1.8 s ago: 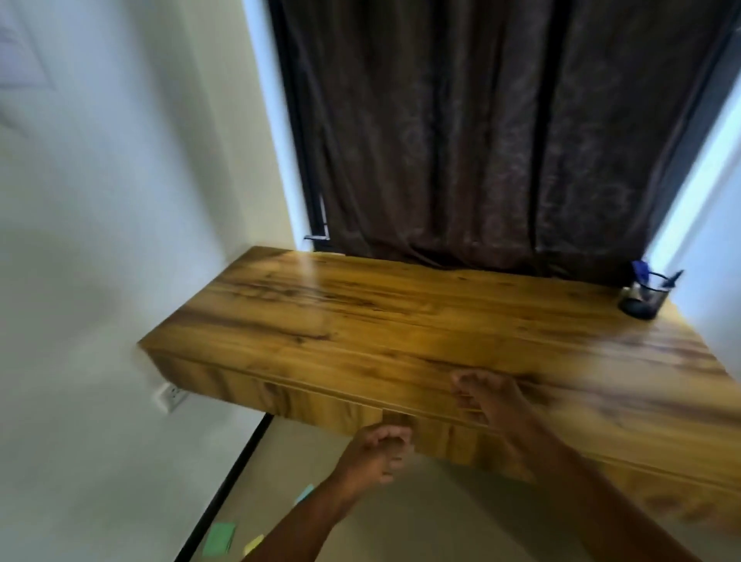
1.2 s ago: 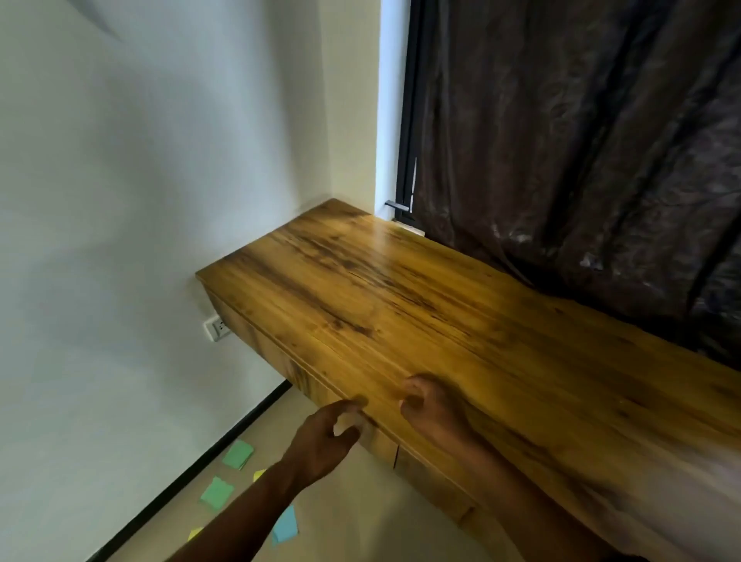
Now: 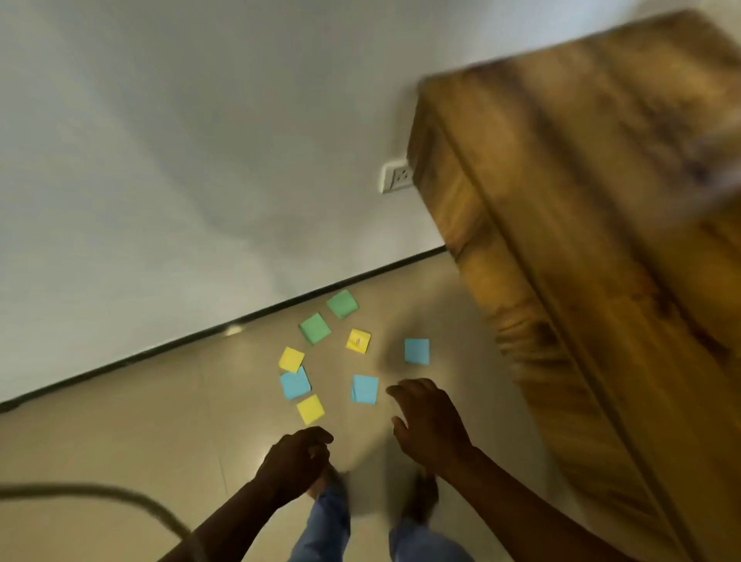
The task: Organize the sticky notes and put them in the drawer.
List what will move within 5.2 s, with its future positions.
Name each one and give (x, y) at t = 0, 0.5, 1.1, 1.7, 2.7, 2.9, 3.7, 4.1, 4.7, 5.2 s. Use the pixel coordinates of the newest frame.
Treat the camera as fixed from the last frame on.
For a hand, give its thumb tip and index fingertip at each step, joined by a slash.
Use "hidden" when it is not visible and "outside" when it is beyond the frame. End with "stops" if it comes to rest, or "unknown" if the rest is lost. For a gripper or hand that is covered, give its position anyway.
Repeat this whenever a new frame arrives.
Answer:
blue sticky note pad: (365, 389) (365, 389) (361, 391) (351, 397) (362, 397) (360, 395) (347, 401) (336, 400) hidden hidden
blue sticky note pad: (417, 351) (417, 351) (417, 351) (417, 351) (411, 354) (411, 353) (370, 376) (333, 397) (294, 422) (287, 428)
left hand: (320, 454)/(332, 443) (335, 414)/(331, 403) (329, 414)/(331, 407) (347, 391)/(336, 388) (357, 393)/(356, 395) (355, 391)/(354, 392) (341, 398)/(341, 395) (328, 393)/(330, 394) (289, 421)/(288, 420) (281, 427)/(279, 424)
right hand: (392, 416)/(388, 385) (364, 399)/(367, 381) (363, 393)/(373, 370) (358, 386)/(353, 381) (415, 365)/(417, 346) (413, 367)/(416, 338) (376, 368)/(369, 362) (333, 390)/(331, 384) (299, 384)/(291, 378) (301, 388)/(292, 366)

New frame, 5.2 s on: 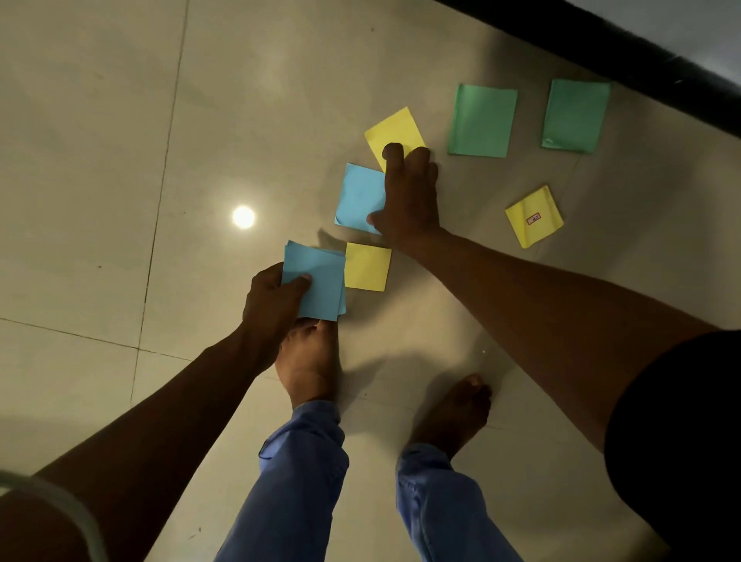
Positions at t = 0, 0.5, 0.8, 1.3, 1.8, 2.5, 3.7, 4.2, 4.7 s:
blue sticky note pad: (314, 282) (321, 281) (335, 277) hidden hidden hidden hidden hidden hidden
blue sticky note pad: (364, 198) (394, 220) (406, 259) (368, 270) (352, 260) (324, 264) (303, 248) (289, 267) (324, 257)
plain yellow sticky note pad: (395, 138) (395, 138) (395, 138) (395, 138) (394, 143) (374, 156) (298, 253) (285, 273) (319, 260)
plain yellow sticky note pad: (367, 267) (367, 267) (367, 267) (367, 267) (367, 267) (367, 267) (359, 281) (365, 273) (387, 243)
left hand: (303, 272)/(302, 262) (309, 269)/(308, 261) (323, 267)/(327, 257) (366, 263)/(370, 252) (339, 260)/(346, 246) (309, 263)/(315, 250) (300, 251)/(297, 235) (293, 278)/(298, 269) (318, 257)/(319, 245)
right hand: (377, 219)/(390, 162) (415, 229)/(423, 221) (422, 239)/(417, 242) (369, 248)/(376, 211) (413, 166)/(394, 134) (394, 145)/(374, 136) (368, 298)/(383, 262) (385, 283)/(388, 262) (403, 268)/(403, 256)

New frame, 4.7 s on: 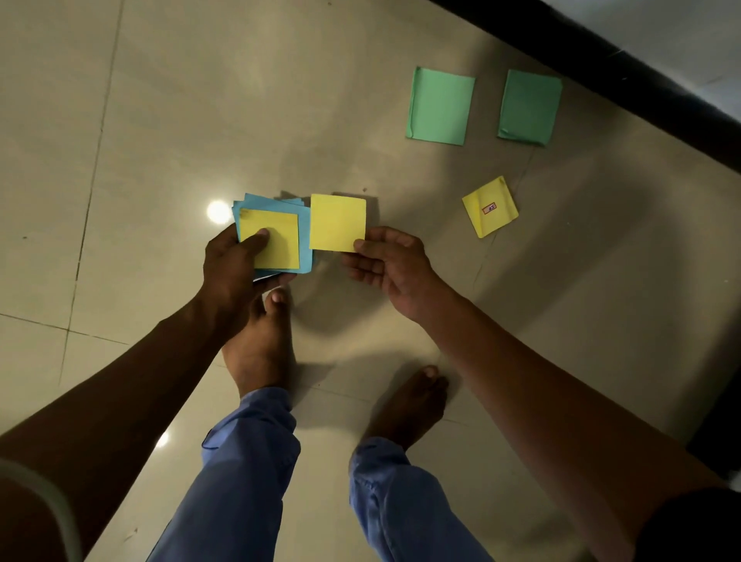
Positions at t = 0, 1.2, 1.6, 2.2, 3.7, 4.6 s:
blue sticky note pad: (274, 236) (356, 274) (370, 273) (373, 263) (372, 242) (345, 213)
plain yellow sticky note pad: (338, 222) (352, 271) (366, 269) (372, 261) hidden hidden
yellow sticky note pad with red logo: (490, 207) (490, 207) (492, 205) (458, 222) (370, 240) (331, 206)
left hand: (264, 232)/(267, 221) (344, 268)/(342, 254) (358, 267)/(354, 251) (364, 258)/(359, 245) (370, 246)/(363, 222) (334, 212)/(331, 191)
right hand: (354, 248)/(354, 237) (431, 229)/(434, 211) (493, 218)/(528, 179) (455, 226)/(470, 208) (380, 238)/(411, 218) (436, 118)/(500, 112)

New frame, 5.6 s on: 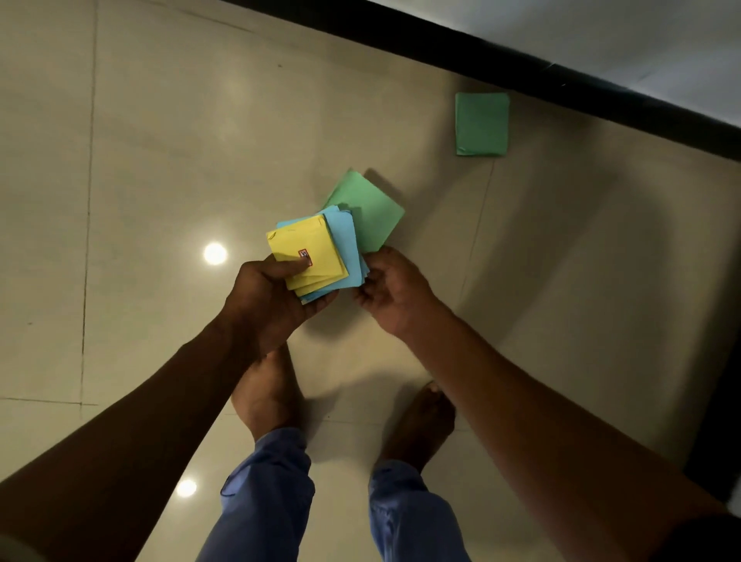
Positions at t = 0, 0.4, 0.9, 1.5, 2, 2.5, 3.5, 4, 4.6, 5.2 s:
blue sticky note pad: (328, 251) (311, 256) (327, 243) (329, 236) (344, 257) (358, 270) hidden hidden hidden hidden
yellow sticky note pad with red logo: (304, 253) (289, 256) (307, 243) (310, 236) (325, 256) (334, 268) hidden hidden hidden hidden
green sticky note pad: (365, 211) (351, 235) (348, 246) (341, 250) hidden hidden hidden hidden hidden hidden
green sticky note pad: (482, 124) (482, 124) (482, 124) (481, 124) (463, 152) (415, 260) hidden hidden hidden hidden
left hand: (309, 267)/(316, 247) (294, 269)/(304, 248) (313, 256)/(320, 238) (318, 248)/(321, 225) (335, 268)/(334, 244) (340, 275)/(345, 236) unknown
right hand: (353, 261)/(356, 249) (325, 292)/(325, 270) (403, 250)/(394, 239) (462, 147)/(522, 132) (474, 173)/(479, 166) (446, 254)/(441, 244) unknown

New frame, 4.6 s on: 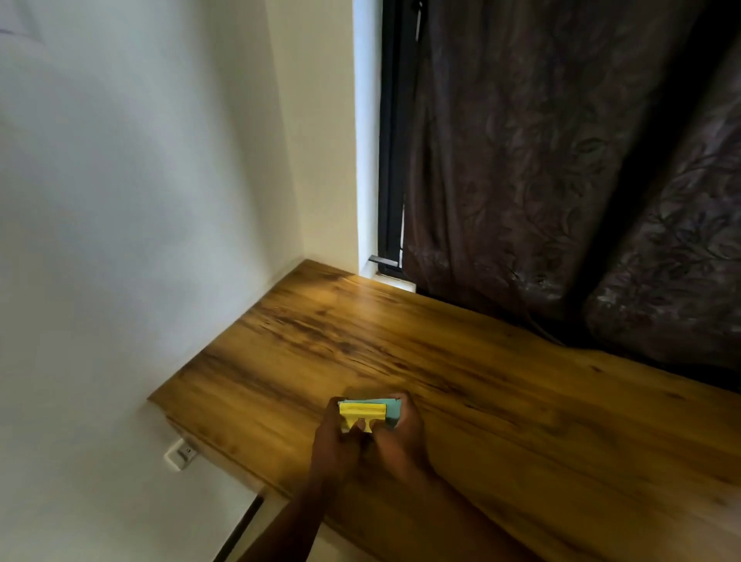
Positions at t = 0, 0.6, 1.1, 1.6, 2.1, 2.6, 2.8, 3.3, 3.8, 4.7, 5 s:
blue sticky note pad: (373, 409) (382, 413) (389, 415) (390, 416) (390, 413) (390, 412) (391, 411) (390, 412) (388, 418) (363, 431) (347, 445)
yellow sticky note pad with red logo: (362, 416) (377, 423) (379, 425) (379, 426) (380, 423) (380, 423) (381, 423) (380, 423) (376, 427) (353, 441) (339, 453)
left hand: (360, 420)/(356, 406) (374, 437)/(375, 405) (372, 437)/(374, 404) (375, 429)/(372, 399) (376, 411)/(376, 406) (378, 408)/(380, 404) (378, 407)/(380, 407) (367, 425)/(377, 409) (363, 431)/(369, 405) (335, 432)/(335, 422) (317, 449)/(322, 432)
right hand: (369, 423)/(384, 395) (379, 434)/(405, 402) (382, 427)/(417, 408) (381, 443)/(422, 411) (387, 444)/(420, 409) (384, 443)/(417, 411) (385, 437)/(415, 411) (379, 439)/(415, 414) (379, 437)/(412, 413) (369, 440)/(390, 428) (351, 451)/(370, 446)

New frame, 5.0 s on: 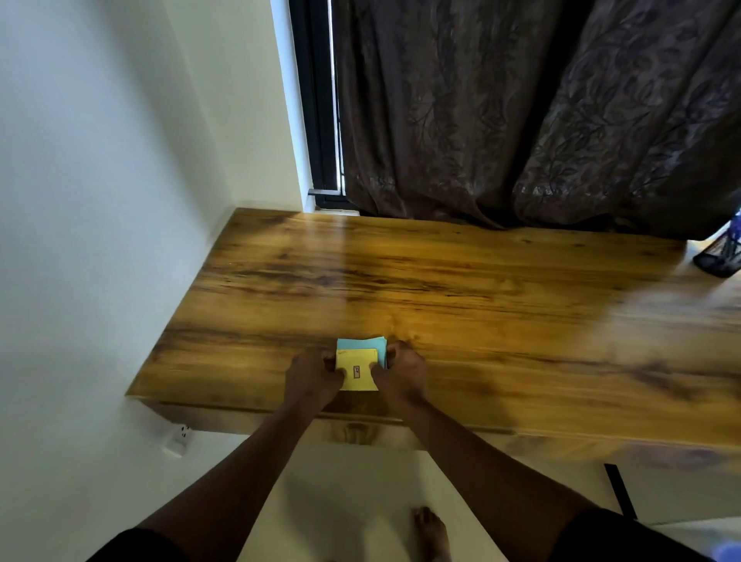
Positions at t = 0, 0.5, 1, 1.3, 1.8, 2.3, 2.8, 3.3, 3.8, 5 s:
wooden desk drawer: (324, 430) (324, 430) (324, 430) (324, 430) (317, 428) (319, 450) (323, 509) (320, 516) (314, 543) outside
left hand: (342, 370)/(339, 356) (344, 387)/(328, 370) (325, 433)/(339, 448) (310, 435)/(331, 450) (288, 420)/(331, 425) (284, 451)/(329, 454) (336, 539)/(343, 546) (349, 525)/(343, 481) (352, 518)/(337, 519) outside
right hand: (372, 360)/(386, 352) (371, 372)/(382, 361) (368, 428)/(375, 441) (388, 456)/(387, 461) (408, 459)/(407, 443) (404, 483)/(404, 470) (390, 535)/(380, 533) (377, 498)/(384, 485) (372, 534)/(386, 523) outside

